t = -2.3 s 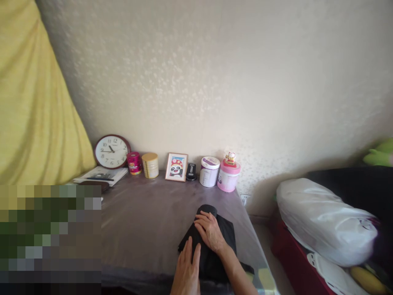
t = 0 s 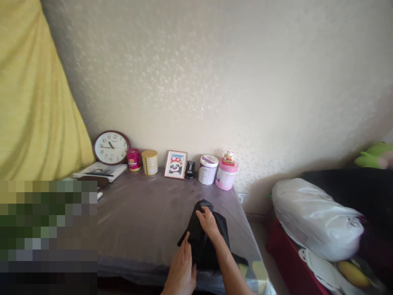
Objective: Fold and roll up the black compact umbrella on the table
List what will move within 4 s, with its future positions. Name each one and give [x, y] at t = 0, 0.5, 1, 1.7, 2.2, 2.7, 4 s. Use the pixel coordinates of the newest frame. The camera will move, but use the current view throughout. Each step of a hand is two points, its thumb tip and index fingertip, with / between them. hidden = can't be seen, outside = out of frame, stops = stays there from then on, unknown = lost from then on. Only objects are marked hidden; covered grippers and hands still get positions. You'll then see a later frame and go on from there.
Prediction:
left hand: [189, 267]/[190, 237] [188, 269]/[189, 237] [194, 259]/[195, 235] [194, 261]/[195, 234] [194, 267]/[195, 234] [187, 269]/[193, 232] [187, 271]/[191, 243]
right hand: [198, 212]/[198, 209] [192, 218]/[188, 225] [193, 222]/[187, 224] [210, 205]/[208, 201] [229, 227]/[226, 227] [226, 223]/[223, 227] [198, 209]/[198, 208]

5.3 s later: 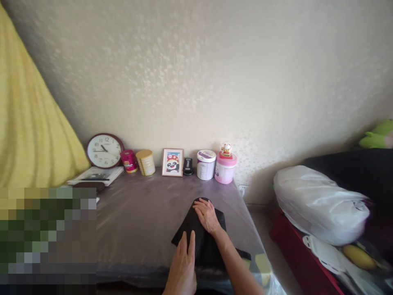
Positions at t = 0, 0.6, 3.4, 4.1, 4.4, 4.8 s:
left hand: [186, 274]/[193, 233] [184, 267]/[188, 231] [194, 262]/[191, 230] [192, 264]/[188, 231] stops
right hand: [198, 208]/[193, 207] [226, 227]/[221, 218] [227, 236]/[222, 234] [227, 223]/[226, 221] [207, 208]/[207, 205] [196, 212]/[196, 208]

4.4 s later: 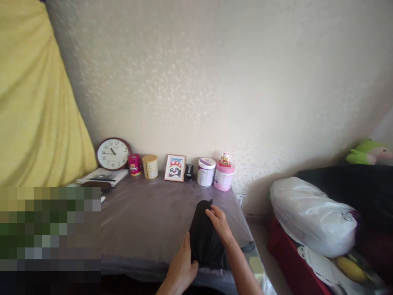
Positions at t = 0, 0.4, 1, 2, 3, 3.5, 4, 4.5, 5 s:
left hand: [190, 263]/[188, 232] [191, 263]/[189, 236] [191, 269]/[197, 234] [188, 267]/[193, 232] [187, 270]/[192, 233] [187, 269]/[193, 238] [192, 255]/[191, 240] [194, 258]/[194, 233] [191, 258]/[193, 233]
right hand: [207, 209]/[206, 207] [196, 213]/[196, 210] [193, 217]/[188, 217] [221, 208]/[220, 206] [206, 206]/[205, 207] [196, 211]/[196, 208] [191, 214]/[188, 221] [189, 222]/[185, 222] [194, 212]/[190, 215]

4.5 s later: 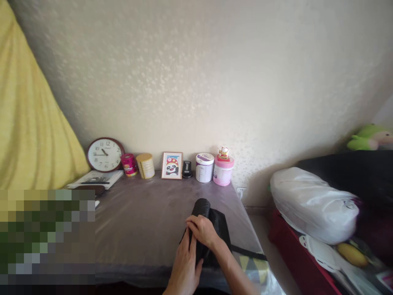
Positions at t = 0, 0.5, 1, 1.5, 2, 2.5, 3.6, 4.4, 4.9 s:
left hand: [196, 258]/[196, 233] [193, 259]/[194, 232] [195, 258]/[194, 231] [192, 266]/[192, 229] [189, 267]/[191, 231] [190, 265]/[193, 237] [194, 255]/[192, 233] [189, 262]/[197, 231] [190, 254]/[193, 226]
right hand: [190, 222]/[185, 222] [194, 210]/[191, 213] [222, 205]/[221, 203] [223, 223]/[223, 223] [205, 209]/[204, 206] [195, 212]/[195, 208] [190, 220]/[185, 221] [201, 207]/[196, 205] [199, 203]/[195, 202]

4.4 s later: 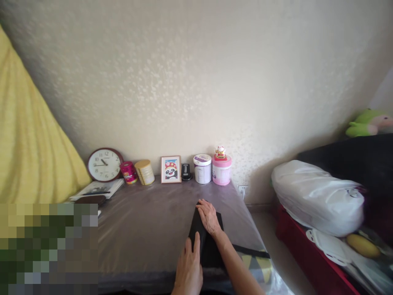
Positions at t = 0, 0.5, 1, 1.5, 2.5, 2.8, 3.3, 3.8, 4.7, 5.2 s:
left hand: [191, 265]/[197, 233] [191, 257]/[192, 228] [189, 259]/[189, 232] [190, 256]/[189, 231] [189, 259]/[187, 230] [189, 258]/[185, 230] [185, 259]/[174, 227] [188, 257]/[188, 233] stops
right hand: [200, 209]/[195, 207] [198, 204]/[194, 203] [194, 206]/[190, 208] [222, 212]/[221, 211] [195, 215]/[196, 211] [192, 216]/[192, 212] [189, 217]/[187, 221] [186, 225]/[181, 226] [221, 215]/[217, 215] [212, 220]/[213, 216]

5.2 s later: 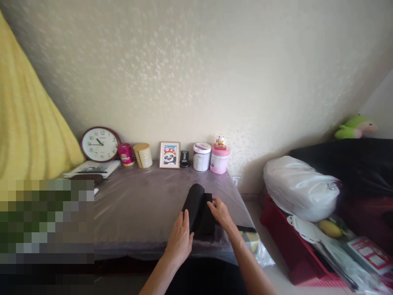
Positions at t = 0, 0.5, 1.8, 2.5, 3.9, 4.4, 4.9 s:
left hand: [189, 231]/[187, 211] [184, 237]/[185, 211] [183, 236]/[182, 215] [184, 234]/[182, 214] [184, 232]/[181, 212] [184, 231]/[177, 205] [183, 232]/[180, 214]
right hand: [209, 202]/[210, 199] [197, 197]/[198, 192] [186, 203]/[182, 203] [209, 190]/[208, 186] [190, 200]/[191, 193] [184, 207]/[179, 205] [188, 206]/[183, 203]

